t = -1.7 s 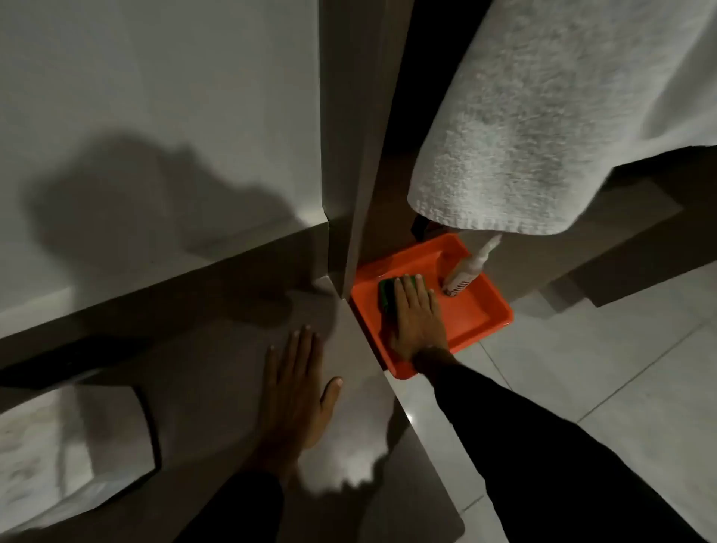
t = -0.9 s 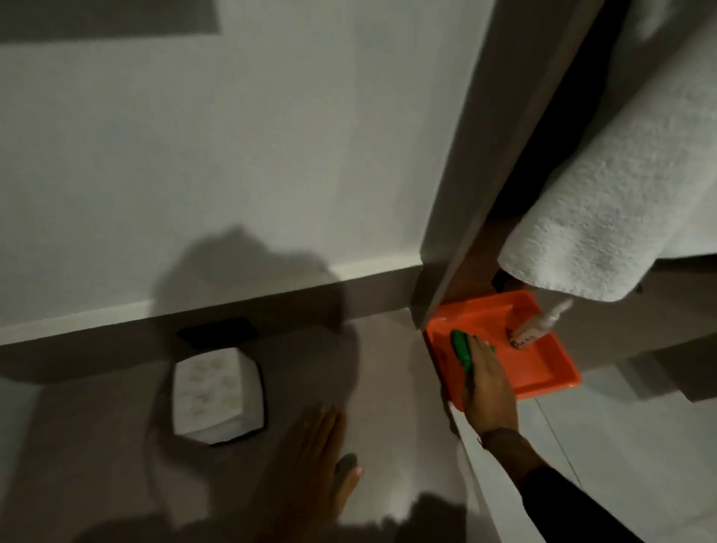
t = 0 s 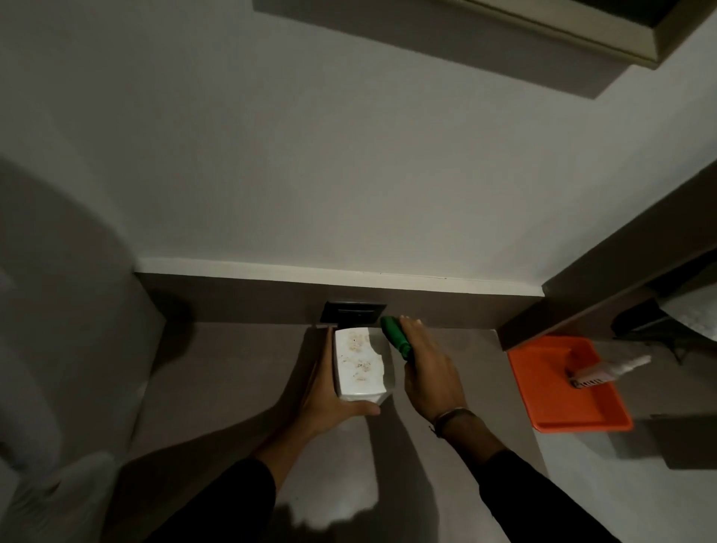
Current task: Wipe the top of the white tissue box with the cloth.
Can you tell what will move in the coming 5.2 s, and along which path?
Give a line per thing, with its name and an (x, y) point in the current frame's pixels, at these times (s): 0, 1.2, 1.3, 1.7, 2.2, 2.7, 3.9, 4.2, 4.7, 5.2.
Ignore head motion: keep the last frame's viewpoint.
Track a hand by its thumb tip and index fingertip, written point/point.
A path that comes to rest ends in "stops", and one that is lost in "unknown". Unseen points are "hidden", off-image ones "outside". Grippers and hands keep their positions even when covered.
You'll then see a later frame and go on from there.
green cloth: (395, 336) (375, 339) (374, 341) (376, 336) (394, 369) (398, 392) (355, 332) (373, 390) (352, 346) (390, 345)
left hand: (376, 414)/(346, 338) (379, 395)/(334, 344) (377, 395)/(334, 343) (379, 389)/(334, 338) (371, 399)/(340, 352) (365, 399)/(333, 348) (354, 400)/(328, 366) (364, 400)/(350, 367) (355, 402)/(333, 367) (370, 398)/(337, 348)
right hand: (417, 362)/(406, 318) (385, 361)/(379, 320) (373, 373)/(365, 329) (394, 349)/(374, 311) (426, 380)/(386, 347) (427, 414)/(388, 380) (351, 364)/(332, 325) (399, 411)/(363, 372) (349, 385)/(334, 340) (407, 359)/(383, 326)

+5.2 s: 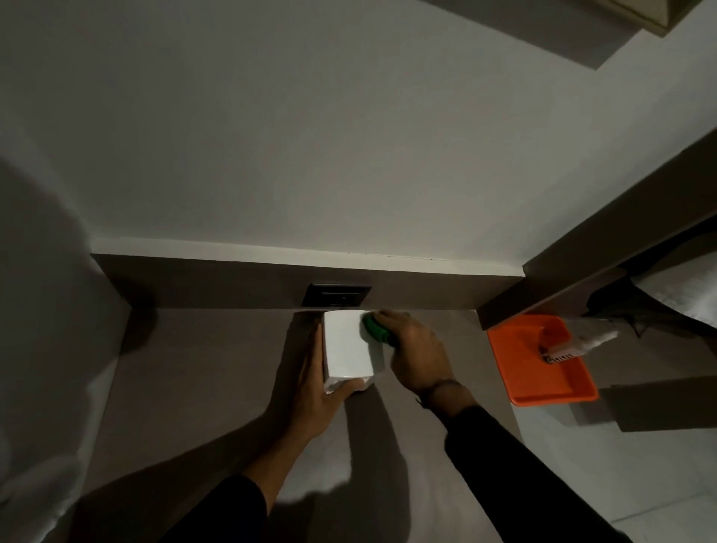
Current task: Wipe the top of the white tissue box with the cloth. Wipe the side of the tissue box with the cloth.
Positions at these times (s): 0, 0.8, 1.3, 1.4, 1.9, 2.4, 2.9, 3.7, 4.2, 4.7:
green cloth: (378, 328) (432, 390) (429, 410) (428, 389) (402, 375) (380, 398) (404, 377) (384, 394) (396, 389) (402, 377)
left hand: (358, 383)/(322, 333) (377, 333)/(363, 297) (402, 345)/(415, 320) (403, 345)/(420, 324) (397, 343)/(412, 323) (392, 345)/(412, 325) (391, 343)/(410, 323) (405, 347)/(416, 323) stops
right hand: (395, 342)/(370, 309) (442, 392)/(429, 375) (431, 408)/(437, 393) (428, 388)/(440, 371) (396, 381)/(413, 362) (374, 402)/(389, 383) (395, 374)/(407, 364) (388, 396)/(396, 378) (400, 387)/(400, 379) (410, 376)/(406, 371)

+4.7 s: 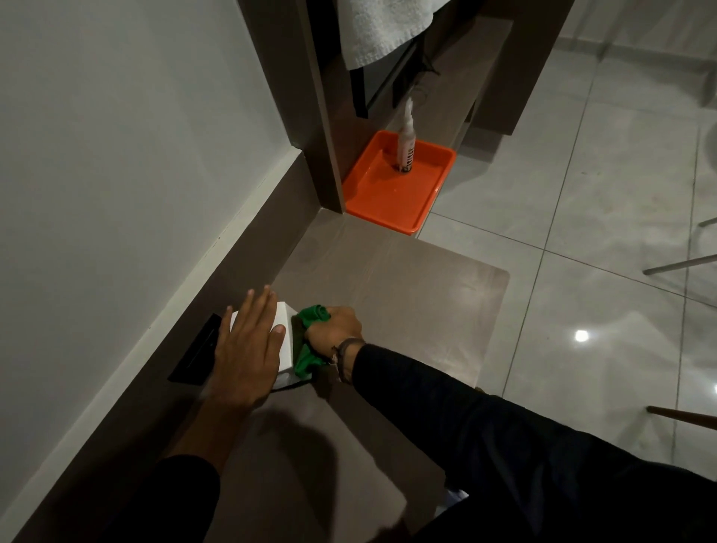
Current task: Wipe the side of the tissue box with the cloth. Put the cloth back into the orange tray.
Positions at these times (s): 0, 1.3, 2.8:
green cloth: (309, 338) (300, 306) (383, 168)
left hand: (278, 324)/(271, 293) (274, 324)/(269, 294) (371, 247)/(339, 232)
right hand: (311, 331)/(308, 329) (307, 313)/(295, 294) (394, 175)/(373, 160)

